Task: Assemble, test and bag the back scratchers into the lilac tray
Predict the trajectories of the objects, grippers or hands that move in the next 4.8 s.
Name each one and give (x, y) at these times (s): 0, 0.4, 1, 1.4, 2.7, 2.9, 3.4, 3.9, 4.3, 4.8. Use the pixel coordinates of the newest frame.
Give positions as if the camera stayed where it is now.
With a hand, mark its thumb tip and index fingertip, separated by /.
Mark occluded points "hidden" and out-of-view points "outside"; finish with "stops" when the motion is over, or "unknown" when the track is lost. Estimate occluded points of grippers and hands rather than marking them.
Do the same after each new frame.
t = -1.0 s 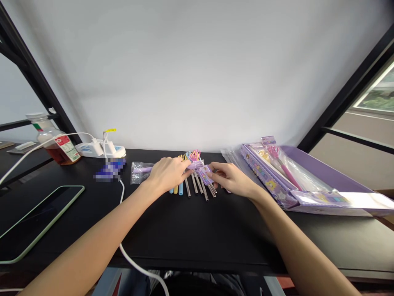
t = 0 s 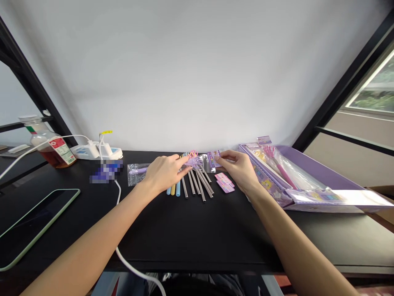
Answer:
purple label card: (214, 160) (213, 161) (201, 181) (204, 174) (219, 156) (219, 157) (218, 156) (219, 157) (213, 159) (211, 158)
right hand: (214, 157)/(217, 161) (213, 160)/(220, 163) (204, 180)/(217, 190) (206, 174)/(215, 184) (220, 151)/(220, 155) (220, 153)/(221, 156) (217, 153)/(221, 155) (218, 153)/(222, 153) (215, 156)/(218, 156) (215, 159)/(212, 159)

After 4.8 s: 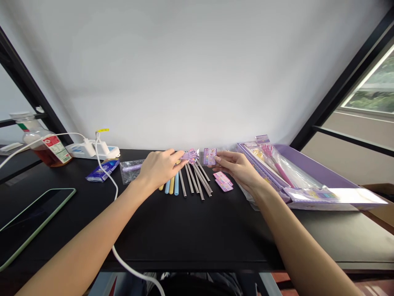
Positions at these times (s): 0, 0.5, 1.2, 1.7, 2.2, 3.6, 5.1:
purple back scratcher in clear bag: (167, 164) (169, 164) (172, 164) (183, 158) (220, 148) (271, 166) (271, 166)
purple label card: (210, 157) (209, 159) (211, 156) (193, 110) (209, 108) hidden hidden
left hand: (186, 161)/(180, 158) (188, 162)/(182, 157) (191, 161)/(188, 157) (190, 137)/(189, 144) (221, 131)/(218, 134) (192, 156)/(190, 161) (148, 173)/(156, 157)
right hand: (214, 157)/(211, 158) (223, 150)/(217, 158) (214, 156)/(227, 154) (204, 163)/(201, 174) unknown

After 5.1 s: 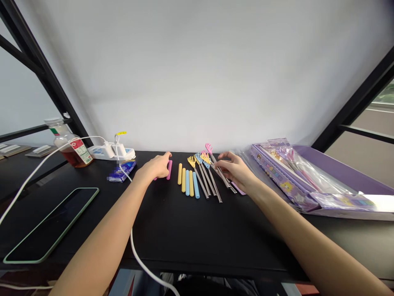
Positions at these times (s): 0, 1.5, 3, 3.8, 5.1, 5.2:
pink claw on telescopic metal rod: (217, 164) (231, 147) (240, 159) (238, 154) (228, 159) (227, 159)
pink handle grip: (165, 170) (191, 163) (192, 165) (201, 160) (193, 160) (192, 160)
left hand: (163, 174)/(170, 158) (203, 163)/(204, 164) (203, 164)/(201, 167) (203, 163)/(204, 160) (174, 131)/(201, 134) (173, 131)/(201, 134)
right hand: (214, 164)/(221, 159) (225, 150)/(232, 146) (235, 146)/(247, 165) (240, 140)/(249, 158) (232, 150)/(235, 165) (230, 151)/(234, 166)

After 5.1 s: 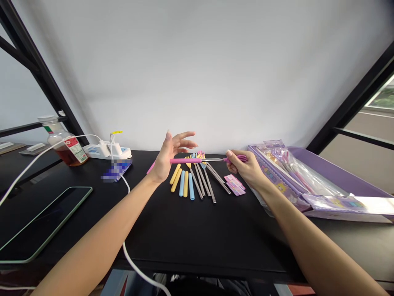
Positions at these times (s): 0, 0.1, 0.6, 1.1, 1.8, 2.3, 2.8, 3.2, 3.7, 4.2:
pink claw on telescopic metal rod: (222, 160) (221, 159) (226, 147) (197, 159) (202, 162) (202, 164) (191, 155) (193, 163) (197, 164) (195, 170)
pink handle grip: (186, 160) (185, 160) (190, 130) (187, 117) (238, 149) (238, 151) (226, 150) (226, 162) (227, 166) (225, 169)
left hand: (168, 130)/(196, 135) (167, 130)/(195, 134) (154, 123)/(174, 120) (198, 140)/(201, 148) (211, 165)/(209, 171) (214, 166)/(207, 176) (201, 157)/(199, 159) (202, 163)/(200, 161) (204, 167)/(205, 167) (211, 173)/(203, 182)
right hand: (226, 151)/(230, 166) (224, 151)/(228, 167) (236, 140)/(227, 154) (212, 159)/(208, 176) (237, 142)/(227, 150) (235, 146)/(224, 156) (247, 136)/(237, 147) (233, 146)/(238, 165) (227, 153)/(241, 170) (228, 156)/(242, 175)

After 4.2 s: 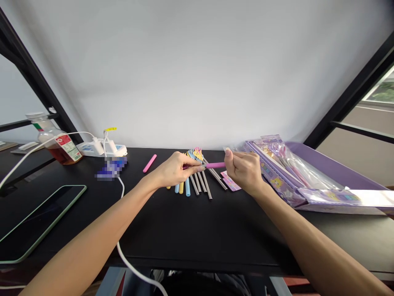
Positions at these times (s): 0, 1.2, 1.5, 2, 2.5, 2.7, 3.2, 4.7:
pink claw on telescopic metal rod: (191, 166) (220, 148) (225, 149) (246, 155) (268, 150) (263, 159) (201, 149) (214, 149)
pink handle grip: (220, 165) (186, 159) (178, 157) (165, 153) (152, 150) (136, 149) (85, 145) (130, 145)
left hand: (206, 169)/(198, 179) (209, 157)/(208, 159) (192, 156)/(192, 160) (200, 155)/(196, 156) (195, 153)/(190, 153) (194, 152)/(200, 153) (197, 149)/(197, 151) (175, 143)/(173, 149)
right hand: (224, 151)/(238, 170) (218, 149)/(212, 146) (237, 139)/(240, 148) (221, 143)/(217, 152) (240, 138)/(237, 147) (225, 144)/(219, 152) (236, 143)/(231, 146) (264, 138)/(252, 140)

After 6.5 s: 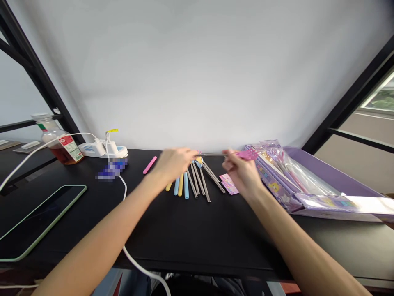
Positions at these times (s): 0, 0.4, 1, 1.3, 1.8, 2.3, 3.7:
pink claw on telescopic metal rod: (223, 155) (247, 155) (217, 152) (226, 150) (248, 153) (235, 150) (218, 156)
pink handle grip: (180, 156) (169, 156) (127, 153) (119, 144) (136, 149) (148, 154) (185, 157)
left hand: (192, 156)/(190, 158) (202, 157)/(198, 157) (193, 153)/(196, 150) (177, 149)/(179, 152) (185, 151)/(186, 154) (190, 155)/(182, 158) (200, 161)/(191, 162)
right hand: (231, 149)/(233, 154) (232, 145)/(227, 153) (259, 136)/(246, 151) (277, 139)/(269, 153) (247, 140)/(241, 151) (237, 145)/(229, 148) (222, 151)/(225, 168)

